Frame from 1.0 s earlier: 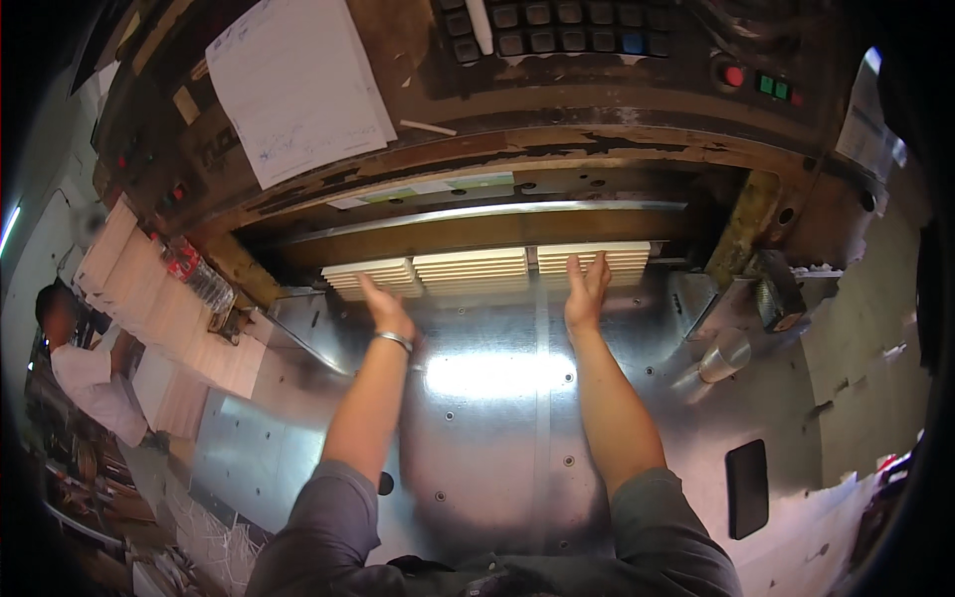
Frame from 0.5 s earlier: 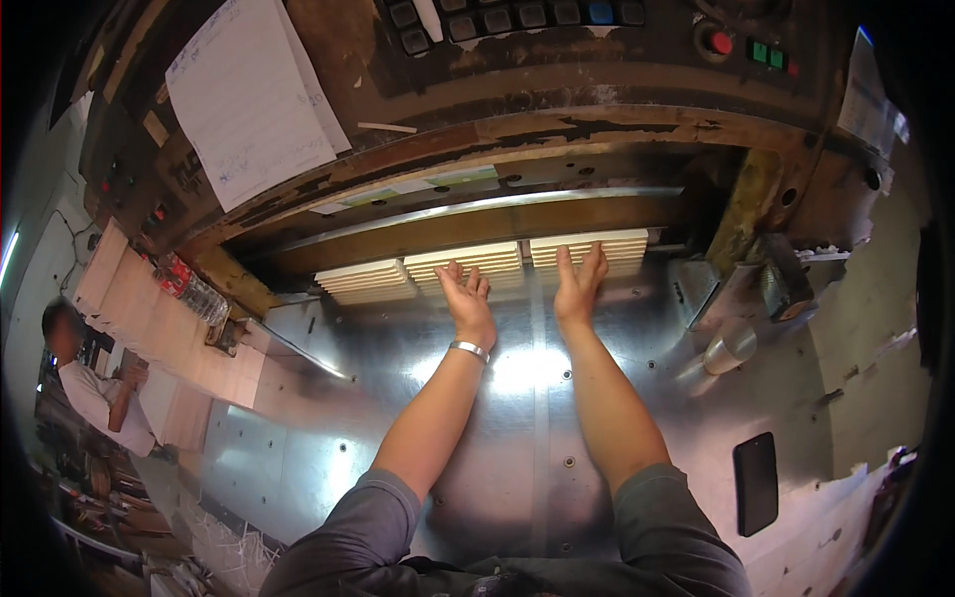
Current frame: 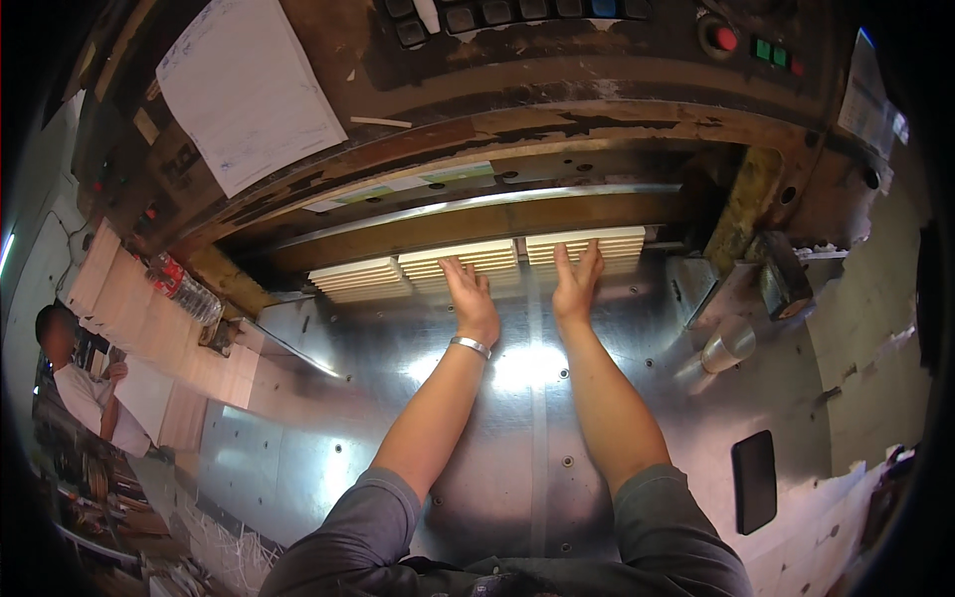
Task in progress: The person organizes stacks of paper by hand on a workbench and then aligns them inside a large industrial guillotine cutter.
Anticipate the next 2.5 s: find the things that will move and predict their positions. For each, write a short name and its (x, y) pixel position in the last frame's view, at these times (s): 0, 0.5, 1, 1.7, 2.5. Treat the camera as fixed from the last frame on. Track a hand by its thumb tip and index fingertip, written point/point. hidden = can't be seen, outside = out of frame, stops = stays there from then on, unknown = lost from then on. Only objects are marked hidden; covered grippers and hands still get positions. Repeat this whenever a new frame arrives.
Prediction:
left hand: (437, 262)/(453, 258) (412, 280)/(438, 272) (296, 497)/(301, 470) (344, 567)/(319, 525) (345, 569)/(319, 528)

